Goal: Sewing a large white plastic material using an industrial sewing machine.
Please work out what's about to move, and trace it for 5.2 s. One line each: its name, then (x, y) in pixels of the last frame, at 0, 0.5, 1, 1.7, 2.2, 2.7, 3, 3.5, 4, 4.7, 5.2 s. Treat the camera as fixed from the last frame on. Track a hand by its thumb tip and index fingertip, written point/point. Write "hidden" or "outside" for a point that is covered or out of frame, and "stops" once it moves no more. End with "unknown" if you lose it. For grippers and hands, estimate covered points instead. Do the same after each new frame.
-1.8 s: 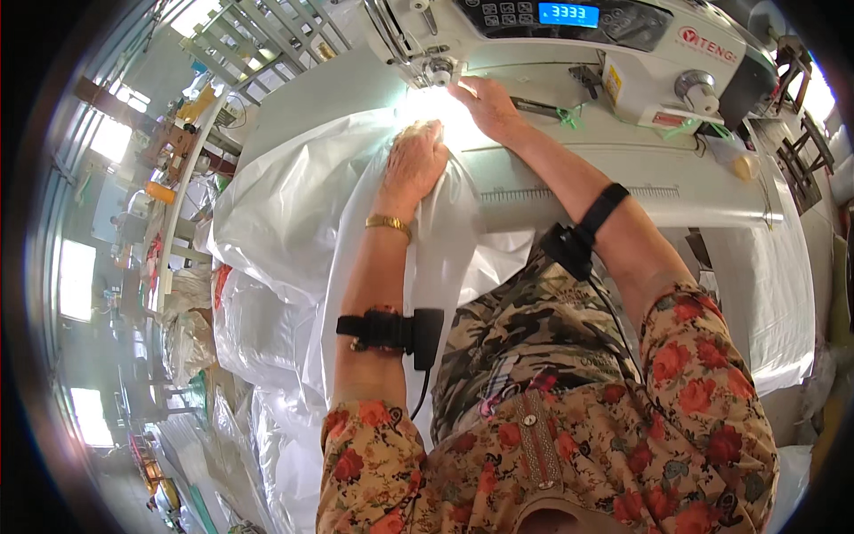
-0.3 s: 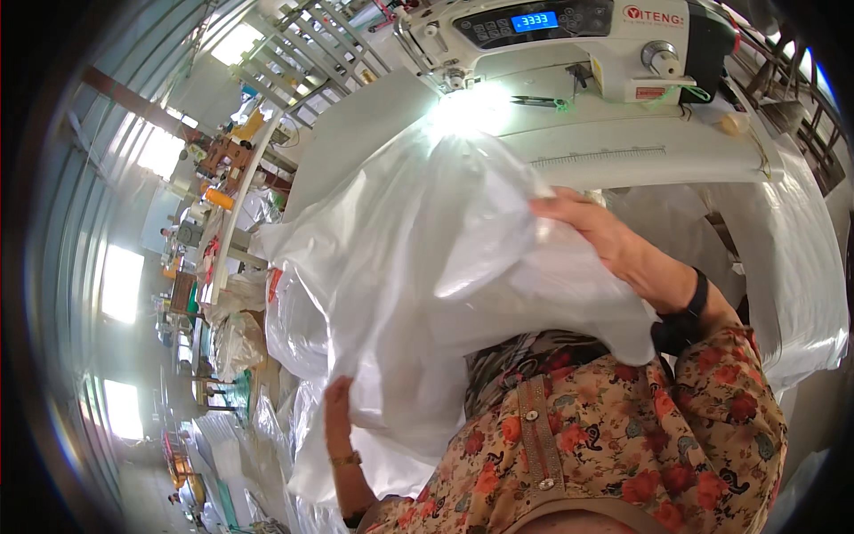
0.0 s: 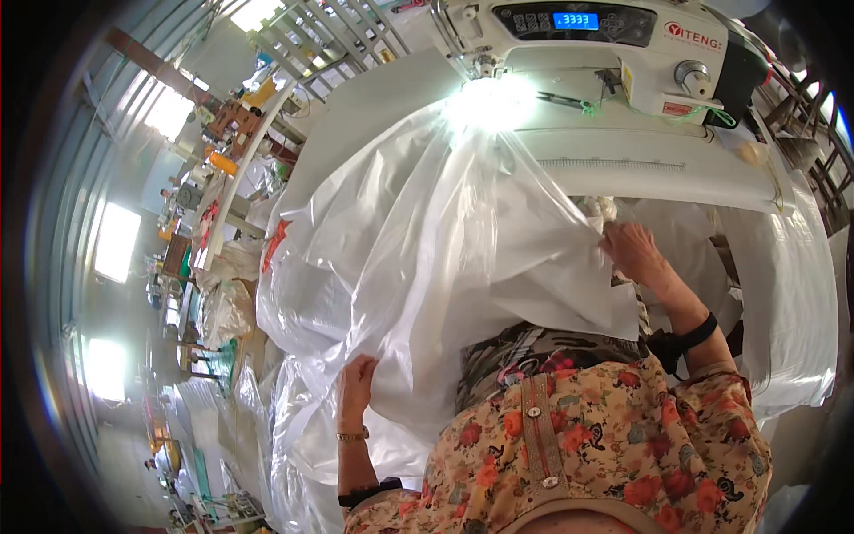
large white plastic sheet: (427, 254) (431, 269) (430, 269) (437, 288) (424, 295) (435, 263) (436, 262) (431, 260) (410, 289) (418, 285) (380, 236)
left hand: (376, 367)/(379, 367) (445, 339)/(423, 316) (377, 328)/(380, 320) (451, 333)/(449, 323) (457, 344)/(457, 344) (443, 343)/(460, 343) (450, 330)/(463, 340) (458, 337)/(458, 343) (482, 343)/(474, 347) (461, 346)/(454, 357) (394, 312)/(390, 314)
right hand: (603, 242)/(611, 235) (533, 297)/(537, 291) (473, 329)/(470, 334) (514, 333)/(513, 331) (485, 359)/(492, 351) (467, 390)/(472, 374) (476, 399)/(475, 380) (586, 255)/(592, 239) (498, 385)/(508, 376) (500, 412)/(491, 396) (358, 358)/(349, 340)

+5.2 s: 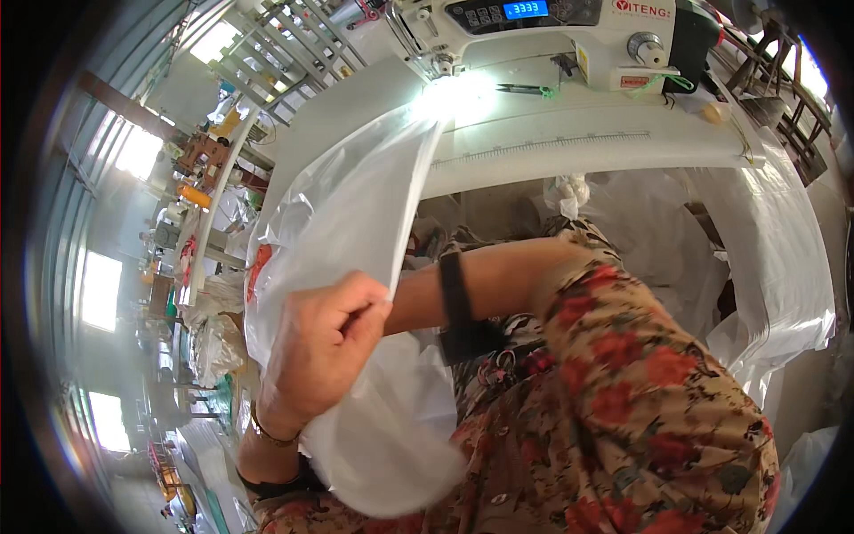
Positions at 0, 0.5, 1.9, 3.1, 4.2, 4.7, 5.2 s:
large white plastic sheet: (354, 240) (363, 278) (378, 255) (377, 257) (368, 258) (382, 263) (366, 266)
left hand: (376, 307)/(372, 311) (467, 354)/(464, 357) (488, 320)/(485, 319) (495, 264)/(487, 266) (498, 281)/(478, 243) (454, 311)/(439, 294) (364, 310)/(369, 313)
right hand: (349, 369)/(337, 353) (455, 220)/(451, 220) (468, 155)/(465, 153) (466, 160)/(471, 157) (461, 176)/(462, 144) (498, 268)/(485, 267) (477, 244)/(472, 226)

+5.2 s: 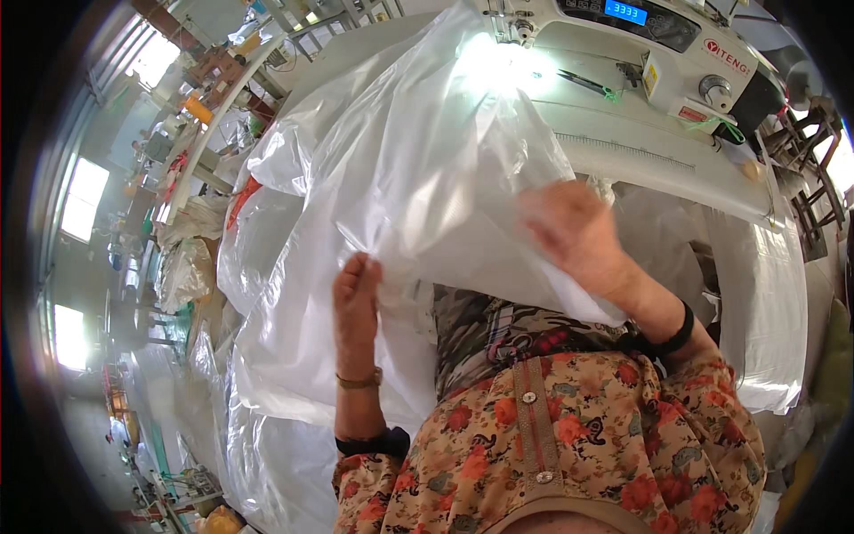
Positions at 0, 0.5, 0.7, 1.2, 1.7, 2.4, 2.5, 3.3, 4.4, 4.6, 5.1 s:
large white plastic sheet: (394, 214) (380, 204) (381, 208) (379, 231) (373, 235) (396, 220) (394, 221) (405, 228) (424, 232) (425, 233) (414, 237)
left hand: (374, 262)/(379, 266) (320, 215)/(330, 208) (325, 212)/(337, 207) (425, 338)/(367, 305) (212, 420)/(219, 414) (416, 315)/(394, 294) (406, 309)/(390, 293) (338, 267)/(340, 278) (452, 326)/(455, 331) (461, 321)/(454, 333) (450, 306)/(452, 310)
right hand: (525, 223)/(527, 202) (444, 222)/(438, 216) (408, 230)/(384, 209) (400, 212)/(401, 206) (412, 260)/(410, 265) (403, 389)/(394, 365) (408, 392)/(397, 370) (460, 257)/(454, 255) (468, 373)/(474, 360) (486, 381)/(476, 370) (602, 255)/(610, 250)

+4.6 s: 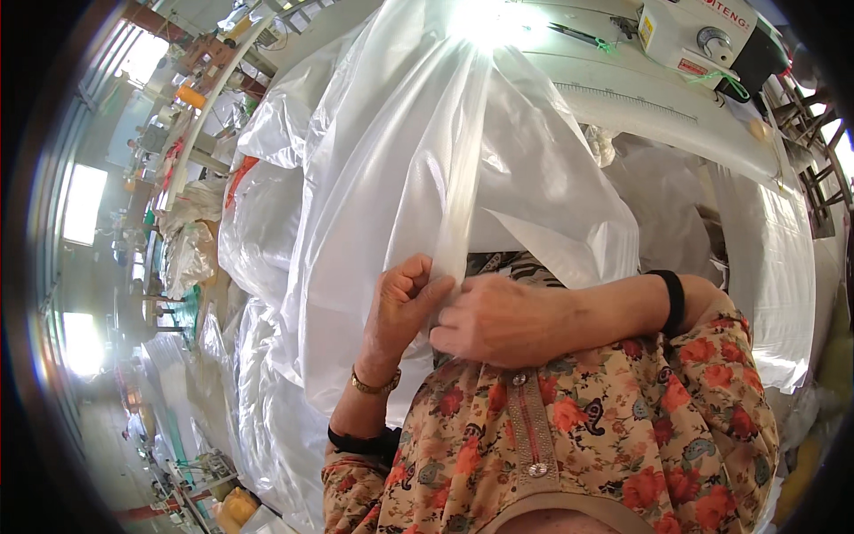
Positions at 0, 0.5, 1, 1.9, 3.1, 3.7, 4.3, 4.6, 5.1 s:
large white plastic sheet: (407, 187) (396, 192) (374, 203) (376, 130) (375, 173) (384, 151) stops
left hand: (447, 277)/(441, 290) (431, 259)/(434, 264) (468, 280)/(463, 278) (401, 254)/(394, 260) (537, 293)/(533, 285) (514, 252)/(512, 245) (508, 220)/(507, 211) (508, 181)/(505, 174) (521, 179)/(517, 172)
right hand: (476, 340)/(465, 329) (598, 207)/(606, 202) (489, 309)/(499, 298) (362, 211)/(343, 195) (507, 53)/(506, 52) (503, 55)/(501, 54) (507, 70)/(504, 68) (504, 51)/(499, 49) (511, 72)/(506, 69)

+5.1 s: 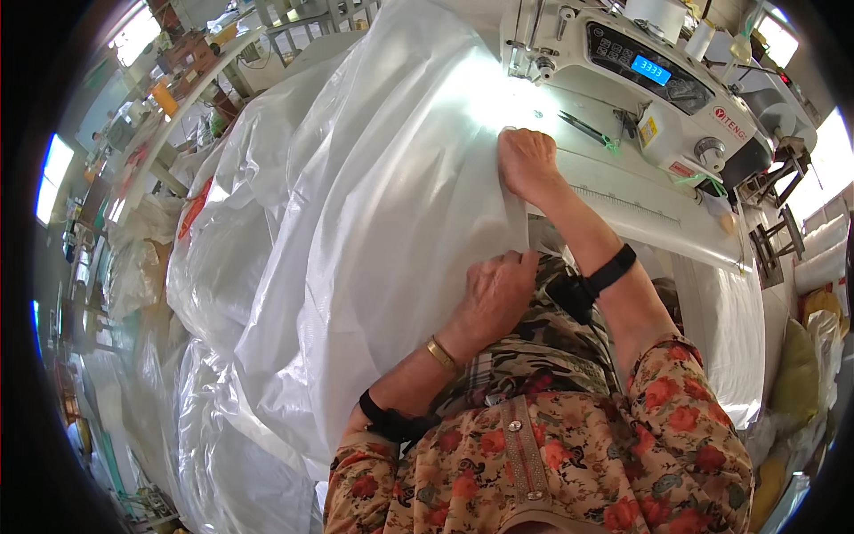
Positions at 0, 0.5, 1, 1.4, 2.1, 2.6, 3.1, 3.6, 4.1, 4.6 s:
large white plastic sheet: (374, 220) (367, 218) (371, 212) (371, 205) (369, 207) (393, 220) (371, 225) (377, 240) (405, 231) (391, 209)
left hand: (523, 276)/(522, 269) (516, 221)/(512, 217) (527, 227)/(523, 216) (517, 191)/(513, 183) (404, 334)/(369, 313) (292, 386)/(316, 359) (310, 393)/(308, 361) (263, 338)/(269, 339) (472, 328)/(465, 301) (393, 253)/(414, 246)
right hand: (517, 157)/(512, 153) (511, 125)/(508, 125) (516, 157)/(514, 159) (504, 130)/(504, 136) (496, 233)/(524, 201) (510, 247)/(502, 264) (530, 276)/(523, 263) (511, 315)/(495, 336) (466, 381)/(468, 369) (515, 170)/(507, 166)

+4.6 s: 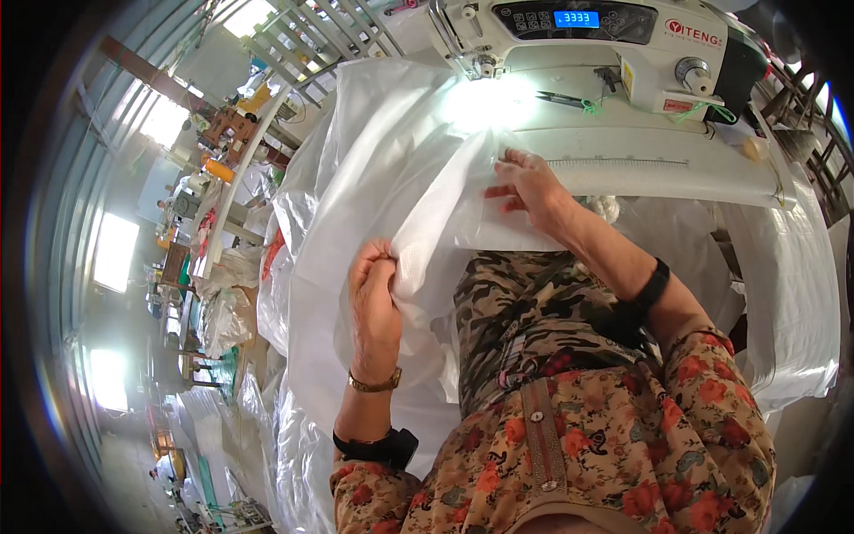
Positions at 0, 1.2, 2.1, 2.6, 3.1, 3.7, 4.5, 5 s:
large white plastic sheet: (387, 227) (403, 238) (373, 276) (369, 294) (356, 220) (383, 271) (392, 274) (390, 253)
left hand: (387, 260)/(401, 251) (474, 275)/(487, 277) (495, 271)/(502, 236) (481, 252)/(486, 244) (441, 176)/(429, 184) (489, 268)/(482, 276) (520, 265)/(515, 276) (509, 245)/(504, 256)
right hand: (494, 165)/(494, 162) (488, 335)/(493, 325) (507, 229)/(509, 221) (498, 259)/(476, 238) (454, 183)/(450, 171) (505, 191)/(515, 198) (513, 140)/(509, 137) (509, 140)/(506, 139)

